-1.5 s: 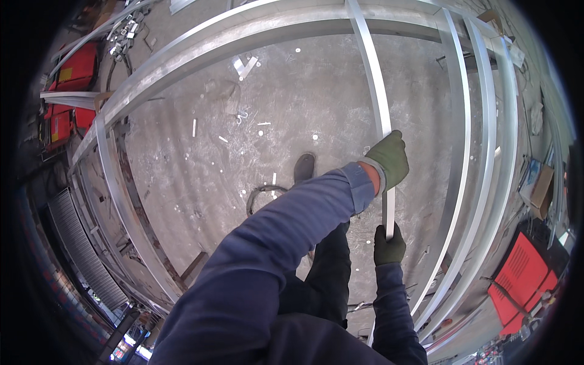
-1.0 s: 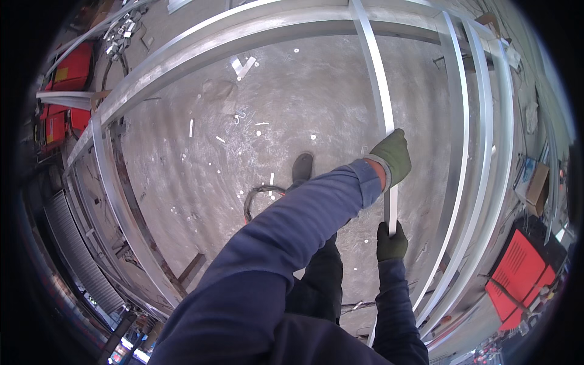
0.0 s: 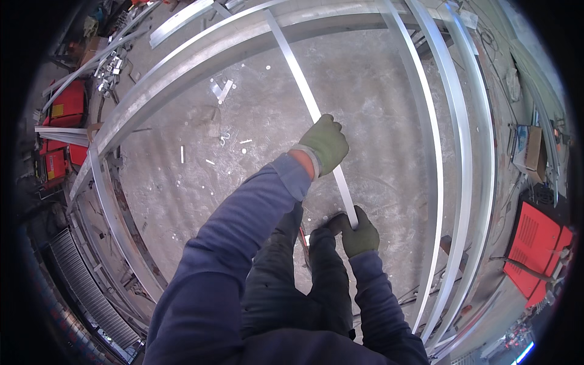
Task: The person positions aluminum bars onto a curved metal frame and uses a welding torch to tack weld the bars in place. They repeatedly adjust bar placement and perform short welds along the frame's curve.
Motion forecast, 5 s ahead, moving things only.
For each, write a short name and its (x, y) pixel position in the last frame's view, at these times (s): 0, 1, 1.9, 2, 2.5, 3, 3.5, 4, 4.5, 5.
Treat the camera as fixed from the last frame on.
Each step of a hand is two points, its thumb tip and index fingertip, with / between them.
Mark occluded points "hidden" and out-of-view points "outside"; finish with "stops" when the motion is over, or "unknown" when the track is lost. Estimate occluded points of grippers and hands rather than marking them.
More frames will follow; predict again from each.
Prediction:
narrow aluminum bar: (340, 181) (358, 181) (346, 220) (348, 235) (342, 249) (306, 283) (325, 266) (269, 149) (133, 141) hidden
left hand: (330, 151)/(328, 153) (343, 145)/(344, 145) (311, 125)/(319, 126) (309, 119)/(320, 124) (310, 104)/(320, 112) (276, 153)/(299, 146) (223, 196)/(247, 159) (174, 246)/(164, 222) (139, 201)/(133, 200) (156, 97)/(155, 102)
right hand: (345, 217)/(356, 208) (357, 226)/(373, 211) (355, 280)/(361, 273) (351, 283)/(357, 275) (347, 284)/(350, 278) (305, 315)/(310, 310) (357, 311)/(375, 300) (331, 192)/(353, 149) (335, 238)/(352, 220) (356, 276)/(370, 270)

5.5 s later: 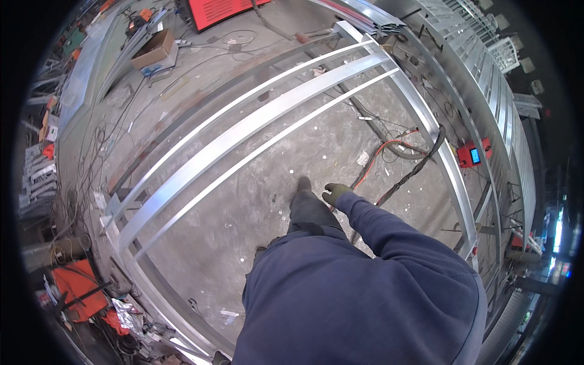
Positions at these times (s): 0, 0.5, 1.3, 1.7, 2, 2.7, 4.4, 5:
wide flat aluminum bar: hidden hidden (369, 5) (370, 13) outside (413, 20) (402, 105) (347, 150)
left hand: (214, 344)/(217, 350) (242, 238)/(240, 244) (295, 187)/(291, 198) (326, 182)/(326, 192) (325, 157)/(319, 166) (383, 53)/(377, 56) (365, 80)/(357, 76) (196, 252)/(206, 242)
right hand: (322, 195)/(326, 187) (350, 129)/(353, 128) (366, 32)/(371, 33) (375, 30)/(376, 40) (378, 20)/(377, 28) (466, 70)/(462, 74) (441, 157)/(433, 153) (381, 130)/(373, 136)

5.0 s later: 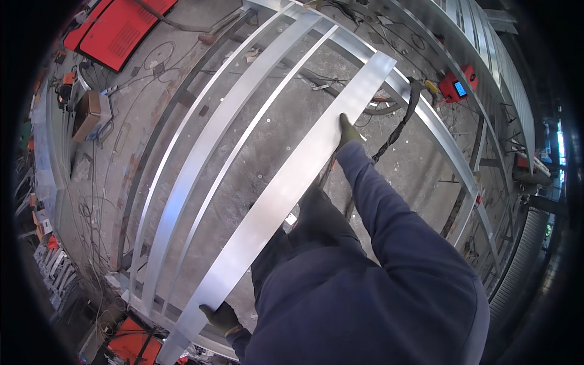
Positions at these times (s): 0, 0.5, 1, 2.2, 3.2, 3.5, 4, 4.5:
wide flat aluminum bar: (287, 187) (267, 173) (237, 206) (208, 280) (222, 286) (222, 283) (218, 290) (210, 301)
left hand: (198, 308)/(204, 294) (209, 284)/(213, 275) (219, 272)/(222, 261) (192, 308)/(196, 306) (207, 311)/(213, 308) (207, 309)/(214, 305) (205, 317)/(206, 310) (200, 322)/(204, 316)
right hand: (339, 115)/(333, 121) (313, 113)/(321, 124) (308, 106)/(320, 98) (278, 157)/(279, 158) (289, 157)/(291, 161) (281, 164)/(284, 164) (262, 196)/(266, 195) (248, 225)/(256, 222)

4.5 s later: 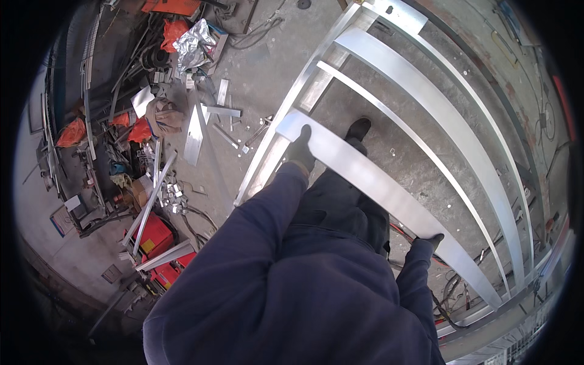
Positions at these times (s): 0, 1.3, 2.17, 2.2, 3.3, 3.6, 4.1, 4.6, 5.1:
wide flat aluminum bar: (379, 185) (393, 169) (396, 159) (397, 159) (390, 153) (338, 78) (383, 143) (428, 201) (428, 201)
left hand: (306, 127)/(312, 128) (318, 103)/(321, 107) (312, 98)/(316, 94) (313, 98)/(317, 95) (325, 114)/(331, 113) (338, 117)/(335, 106) (335, 111)/(340, 109) (337, 155)/(334, 153) (440, 234)/(442, 219)
right hand: (443, 232)/(434, 226) (453, 223)/(446, 215) (459, 224)/(453, 218) (460, 226)/(453, 219) (306, 64)/(299, 83) (293, 123)/(295, 122) (365, 137)/(364, 149) (411, 246)/(402, 244) (378, 290)/(370, 285)

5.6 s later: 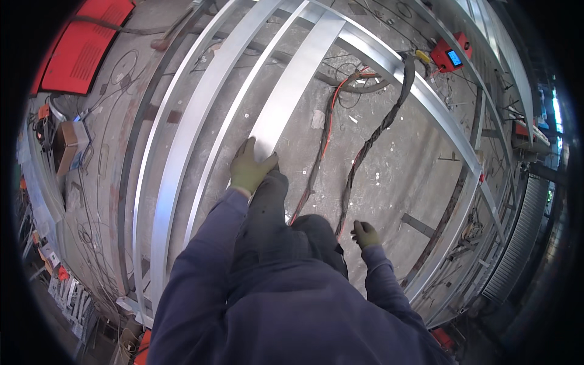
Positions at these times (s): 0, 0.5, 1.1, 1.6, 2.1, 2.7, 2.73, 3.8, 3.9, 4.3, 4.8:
wide flat aluminum bar: (265, 139) (281, 105) (279, 117) (285, 102) (282, 101) (271, 116) (270, 115) (274, 117) (275, 116) (277, 111) (272, 113)
gray welding torch with cable: (409, 59) (409, 59) (409, 59) (409, 59) (409, 59) (409, 59) (409, 59) (402, 60) (400, 58) (478, 61) (457, 47)
left hand: (275, 158)/(249, 136) (292, 115)/(265, 86) (294, 116)/(268, 89) (290, 122)/(263, 92) (288, 121)/(265, 89) (287, 123)/(262, 90) stops
right hand: (355, 218)/(354, 222) (328, 78)/(326, 85) (352, 46)/(329, 53) (328, 38)/(320, 47) (321, 37)/(317, 44) (405, 53)/(409, 59) (403, 53)/(405, 61) (389, 59)/(391, 63) (395, 59)/(397, 62) (473, 62)/(468, 61) (443, 51)/(447, 44)

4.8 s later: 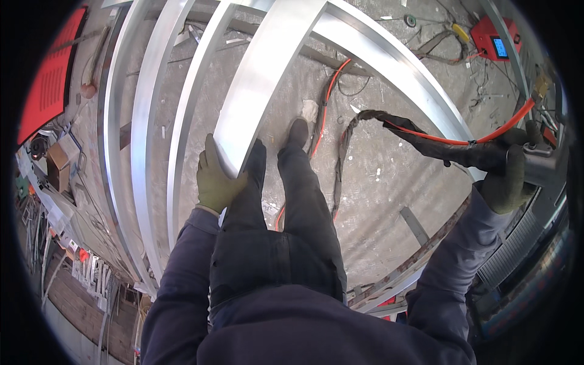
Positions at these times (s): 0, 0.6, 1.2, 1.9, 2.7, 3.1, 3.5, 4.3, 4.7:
gray welding torch with cable: (538, 162) (510, 119) (336, 98) (342, 97) (344, 96) (342, 98) (345, 65) (296, 23) (299, 24)
right hand: (512, 144)/(525, 119) (489, 123)/(484, 91) (327, 125)/(333, 107) (330, 124)/(337, 107) (333, 122)/(340, 105) (338, 126)/(352, 85) (378, 105)/(370, 41) (343, 50)/(319, 7) (351, 52)/(322, 7)

